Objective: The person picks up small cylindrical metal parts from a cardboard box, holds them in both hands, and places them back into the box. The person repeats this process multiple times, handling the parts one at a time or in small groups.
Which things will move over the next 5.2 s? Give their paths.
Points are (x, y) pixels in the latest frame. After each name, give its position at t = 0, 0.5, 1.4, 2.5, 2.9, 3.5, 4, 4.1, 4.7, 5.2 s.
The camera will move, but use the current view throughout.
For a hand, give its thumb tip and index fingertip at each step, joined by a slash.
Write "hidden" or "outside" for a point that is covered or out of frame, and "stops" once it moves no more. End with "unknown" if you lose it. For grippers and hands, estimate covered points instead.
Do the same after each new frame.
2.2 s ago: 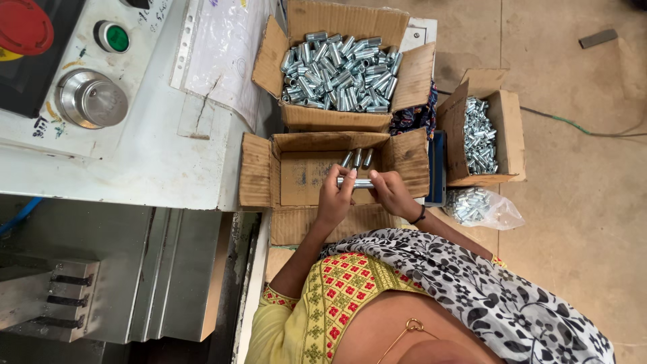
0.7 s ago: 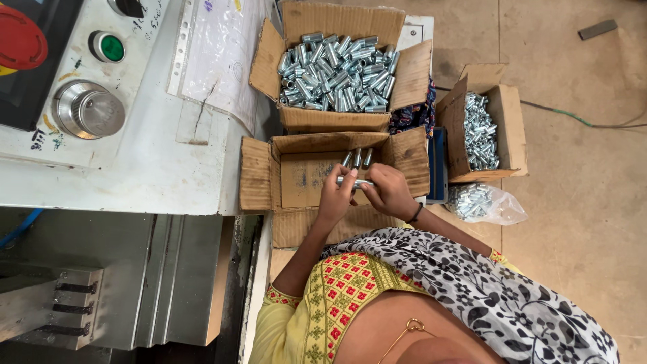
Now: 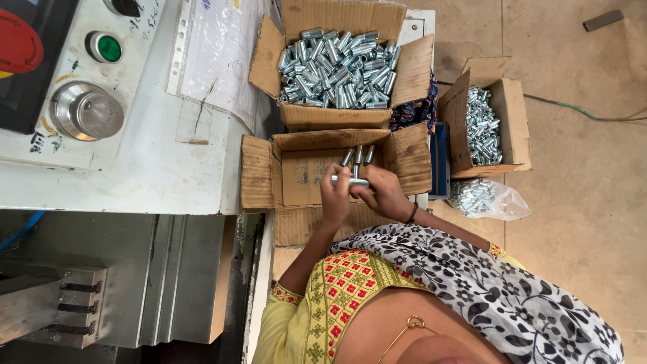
steel threaded plug gauge: (337, 180) (333, 176) (336, 175) (346, 178) (325, 158) (331, 166) (344, 175) (345, 174) (342, 175) (336, 176)
shiny cylindrical metal sleeve: hidden hidden hidden hidden (371, 61) (358, 163) (368, 176) (369, 176) (366, 180) (360, 178)
left hand: (345, 170)/(348, 176) (341, 165)/(342, 171) (346, 163)/(345, 169) (359, 174)/(349, 175) (328, 152)/(335, 150) (341, 161)/(341, 159) (359, 171)/(356, 171) (360, 172)/(357, 171) (355, 168)/(355, 174) (349, 168)/(349, 175)
right hand: (353, 190)/(359, 185) (364, 179)/(357, 169) (359, 179)/(357, 171) (374, 172)/(363, 172) (382, 76)/(373, 70) (354, 172)/(349, 159) (364, 184)/(363, 168) (365, 184)/(369, 170) (366, 186)/(369, 179) (368, 175)/(367, 172)

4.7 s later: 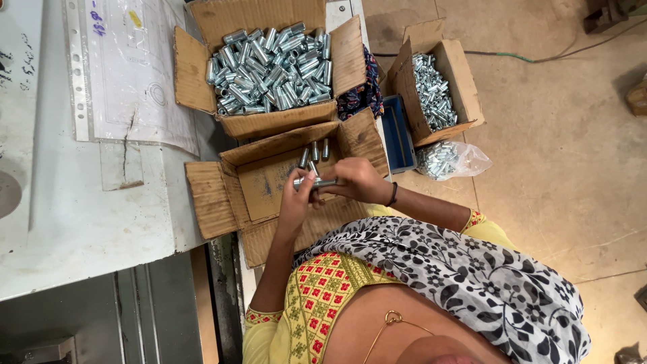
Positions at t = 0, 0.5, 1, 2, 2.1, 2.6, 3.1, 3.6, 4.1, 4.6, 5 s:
shiny cylindrical metal sleeve: (326, 183) (319, 181) (327, 182) (321, 180) (323, 181) (324, 183) (319, 181) (318, 181) (322, 182) (315, 181) (308, 180)
left hand: (312, 173)/(314, 179) (306, 174)/(309, 181) (315, 175)/(315, 181) (310, 174)/(311, 179) (312, 174)/(313, 180) (313, 176)/(313, 181) (310, 176)/(310, 180) (310, 177)/(310, 181) (315, 177)/(316, 181) (307, 175)/(305, 179) (297, 172)/(299, 178)
right hand: (326, 189)/(327, 181) (326, 177)/(325, 174) (327, 185)/(339, 177) (324, 182)/(335, 180) (326, 182)/(333, 179) (329, 179)/(333, 174) (326, 173)/(335, 186) (326, 177)/(334, 187) (323, 187)/(331, 183) (314, 175)/(315, 181) (312, 180)/(303, 173)

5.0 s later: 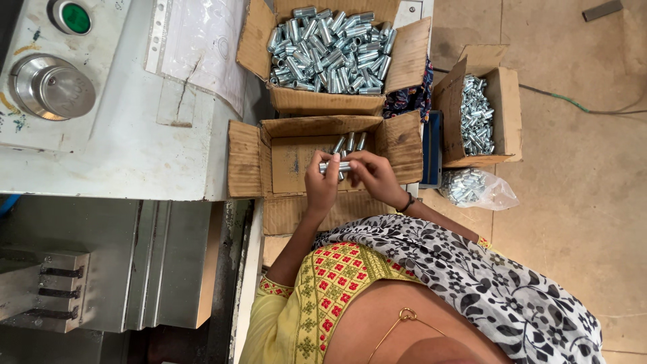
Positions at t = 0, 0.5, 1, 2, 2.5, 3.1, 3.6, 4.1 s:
steel threaded plug gauge: (326, 167) (328, 166) (331, 164) (338, 159) (332, 152) (334, 161) stops
shiny cylindrical metal sleeve: (345, 166) (350, 163) (356, 162) (370, 179) stops
shiny cylindrical metal sleeve: hidden hidden hidden (382, 66) (355, 146) (358, 158) (361, 162) (360, 162)
left hand: (337, 156)/(336, 162) (339, 155)/(337, 159) (343, 154)/(340, 159) (351, 156)/(345, 151) (335, 147)/(342, 145) (346, 156)/(348, 154) (350, 160)/(353, 158) (350, 160)/(352, 160)
right hand: (349, 167)/(342, 158) (353, 170)/(348, 154) (355, 169)/(351, 156) (383, 65)/(390, 53) (361, 151)/(356, 133) (365, 164)/(361, 151) (365, 166)/(366, 155) (365, 161)/(362, 157)

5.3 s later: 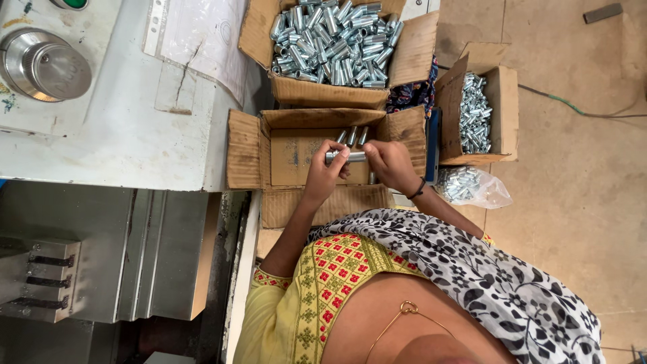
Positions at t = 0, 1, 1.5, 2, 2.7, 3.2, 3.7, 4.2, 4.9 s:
steel threaded plug gauge: (333, 157) (334, 156) (336, 146) (339, 132) (333, 143) (341, 158) (343, 162) (350, 166) (324, 155)
shiny cylindrical metal sleeve: (356, 156) (357, 157) (357, 147) (353, 130) (347, 141) (354, 156) (358, 164) (360, 169) (341, 153)
left hand: (346, 152)/(346, 153) (347, 150)/(345, 150) (344, 141)/(345, 143) (343, 128)/(347, 126) (339, 129)/(344, 138) (351, 148)/(346, 152) (354, 148)/(351, 154) (350, 150)/(353, 158) (331, 140)/(330, 148)
right hand: (359, 151)/(357, 147) (356, 162)/(354, 153) (359, 148)/(362, 157) (369, 121)/(360, 140) (358, 131)/(360, 149) (357, 143)/(357, 168) (366, 153)/(358, 171) (354, 160)/(370, 165) (354, 154)/(345, 148)

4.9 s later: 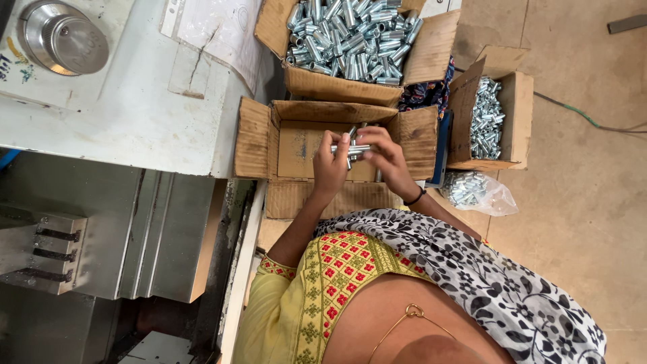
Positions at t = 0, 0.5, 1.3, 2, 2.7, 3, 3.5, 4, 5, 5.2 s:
steel threaded plug gauge: (338, 151) (340, 149) (343, 147) (345, 145) (345, 137) (337, 137) (326, 165) (340, 167) (349, 180) (346, 180)
shiny cylindrical metal sleeve: hidden hidden hidden hidden (378, 66) (379, 100) (348, 158) (362, 160) (372, 172) (367, 171)
left hand: (346, 136)/(344, 144) (350, 136)/(345, 144) (355, 135)/(348, 142) (355, 139)/(349, 139) (351, 136)/(352, 130) (345, 137)/(343, 129) (337, 163)/(336, 156) (350, 160)/(352, 157) (356, 172)/(358, 170) (355, 173)/(355, 171)
right hand: (368, 152)/(360, 145) (365, 154)/(362, 138) (367, 152)/(365, 136) (418, 95)/(411, 92) (370, 73)/(376, 65) (390, 106)/(383, 94) (354, 163)/(349, 152) (369, 171)/(365, 154) (376, 175)/(372, 159) (370, 178)/(370, 165)

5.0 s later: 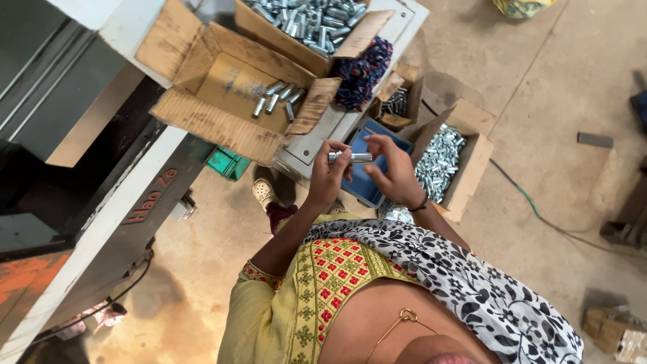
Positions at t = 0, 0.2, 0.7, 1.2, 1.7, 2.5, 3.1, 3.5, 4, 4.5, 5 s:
steel threaded plug gauge: (336, 158) (332, 157) (318, 141) (314, 125) (323, 121) (334, 112) (327, 99) (321, 93) (329, 96) (331, 92) (334, 105)
shiny cylindrical metal sleeve: (361, 158) (357, 155) (343, 146) (338, 134) (343, 136) (350, 123) (347, 111) (346, 104) (353, 111) (353, 106) (353, 116)
left hand: (346, 152)/(347, 151) (344, 153)/(344, 152) (331, 137)/(331, 138) (326, 122)/(326, 124) (336, 119)/(334, 122) (347, 111)/(340, 109) (344, 93)/(338, 99) (341, 83)/(334, 95) (341, 81)/(337, 92) (342, 77)/(339, 89) (345, 93)/(340, 103)
right hand: (365, 160)/(366, 145) (357, 161)/(361, 150) (346, 150)/(348, 142) (335, 139)/(344, 131) (340, 139)/(349, 132) (361, 113)/(349, 134) (361, 100)/(361, 119) (348, 96)/(355, 107) (354, 93)/(354, 114) (350, 105)/(360, 109) (365, 102)/(362, 121)

